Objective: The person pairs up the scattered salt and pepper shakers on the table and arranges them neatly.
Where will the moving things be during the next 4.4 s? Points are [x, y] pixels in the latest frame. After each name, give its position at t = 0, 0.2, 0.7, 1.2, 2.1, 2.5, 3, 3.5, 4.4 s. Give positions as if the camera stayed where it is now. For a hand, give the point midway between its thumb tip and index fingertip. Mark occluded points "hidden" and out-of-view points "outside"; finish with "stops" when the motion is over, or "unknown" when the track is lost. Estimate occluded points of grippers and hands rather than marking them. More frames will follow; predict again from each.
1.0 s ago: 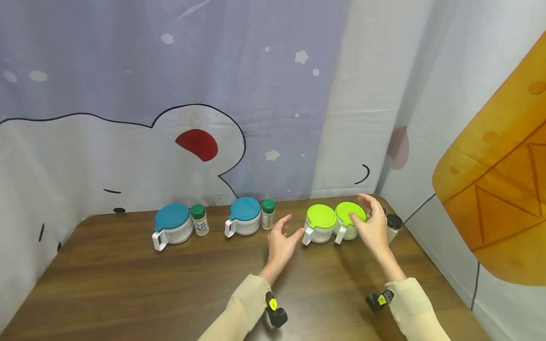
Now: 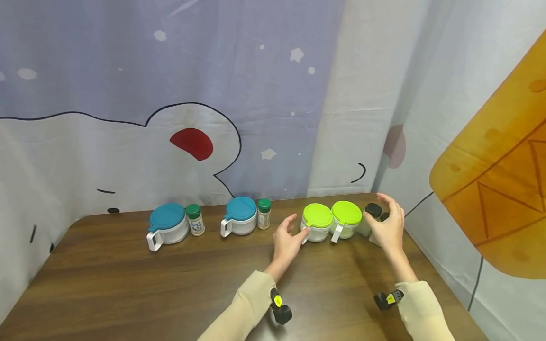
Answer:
right hand: [367, 203] [371, 205] [380, 210] [383, 218] [385, 222] [384, 221] [382, 222] stops

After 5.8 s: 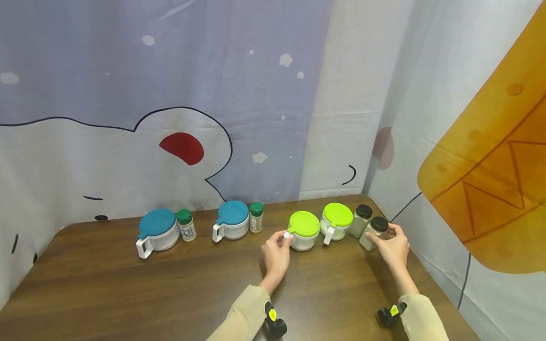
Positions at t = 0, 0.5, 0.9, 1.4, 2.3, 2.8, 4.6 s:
white seasoning pot with lime green lid: [304, 230] [302, 230] [300, 230] [297, 231] [288, 234] [284, 236] [267, 241]
square shaker with black cap: [374, 234] [372, 234] [368, 234] [365, 235] [357, 236] [351, 239] [315, 240]
left hand: [287, 232] [285, 231] [283, 231] [279, 232] [270, 235] [267, 238] [247, 243]
right hand: [371, 228] [368, 229] [365, 227] [361, 229] [352, 230] [347, 233] [310, 235]

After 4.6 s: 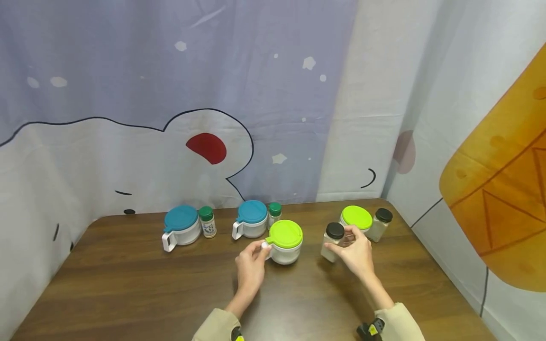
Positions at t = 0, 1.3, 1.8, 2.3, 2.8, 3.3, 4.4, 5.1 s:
white seasoning pot with lime green lid: [285, 241] [266, 244] [257, 244] [251, 246] [243, 247] [238, 248] [222, 250] [213, 252]
square shaker with black cap: [333, 242] [309, 235] [298, 236] [289, 237] [280, 238] [275, 238] [258, 239] [246, 240]
left hand: [266, 242] [246, 245] [237, 247] [229, 248] [222, 251] [217, 252] [200, 256] [190, 259]
right hand: [328, 237] [305, 232] [295, 232] [285, 233] [277, 233] [271, 233] [254, 236] [242, 236]

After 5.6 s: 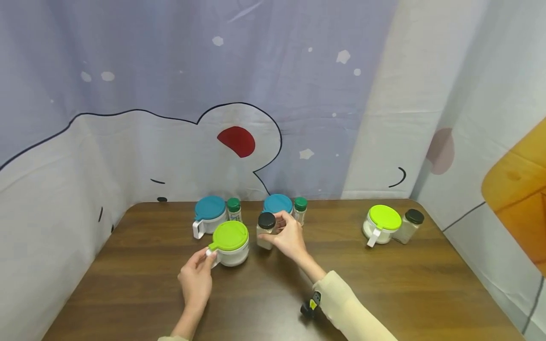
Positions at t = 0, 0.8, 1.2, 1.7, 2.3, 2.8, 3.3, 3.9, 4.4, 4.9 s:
white seasoning pot with lime green lid: [231, 243] [223, 246] [220, 245] [215, 245] [210, 244] stops
square shaker with black cap: [265, 230] [255, 232] [252, 233] [246, 233] [242, 233] [238, 235] stops
left hand: [210, 248] [203, 252] [200, 252] [195, 252] [189, 251] stops
right hand: [262, 227] [252, 228] [250, 228] [243, 229] [239, 229] [235, 231] stops

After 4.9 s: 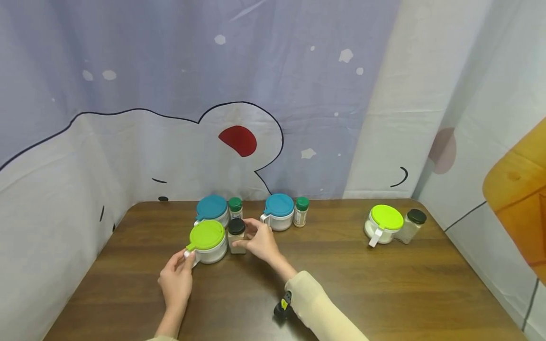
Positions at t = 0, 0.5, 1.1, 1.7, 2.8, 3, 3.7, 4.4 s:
left hand: [189, 249] [189, 248] [188, 247] [180, 244] [208, 240] [215, 238] [249, 233] [267, 230]
right hand: [234, 232] [234, 232] [234, 231] [238, 229] [266, 226] [270, 225] [287, 223] [300, 221]

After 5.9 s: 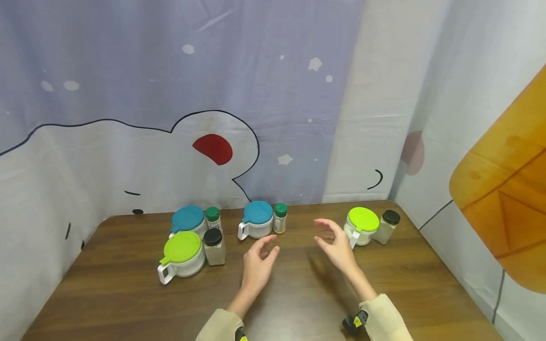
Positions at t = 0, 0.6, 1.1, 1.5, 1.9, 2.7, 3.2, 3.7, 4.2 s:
left hand: [275, 240] [286, 239] [294, 237] [298, 237] [301, 235] [308, 230] [312, 228] [319, 231] [330, 232]
right hand: [312, 228] [323, 225] [332, 222] [340, 222] [347, 223] [367, 215] [372, 212] [381, 214] [391, 216]

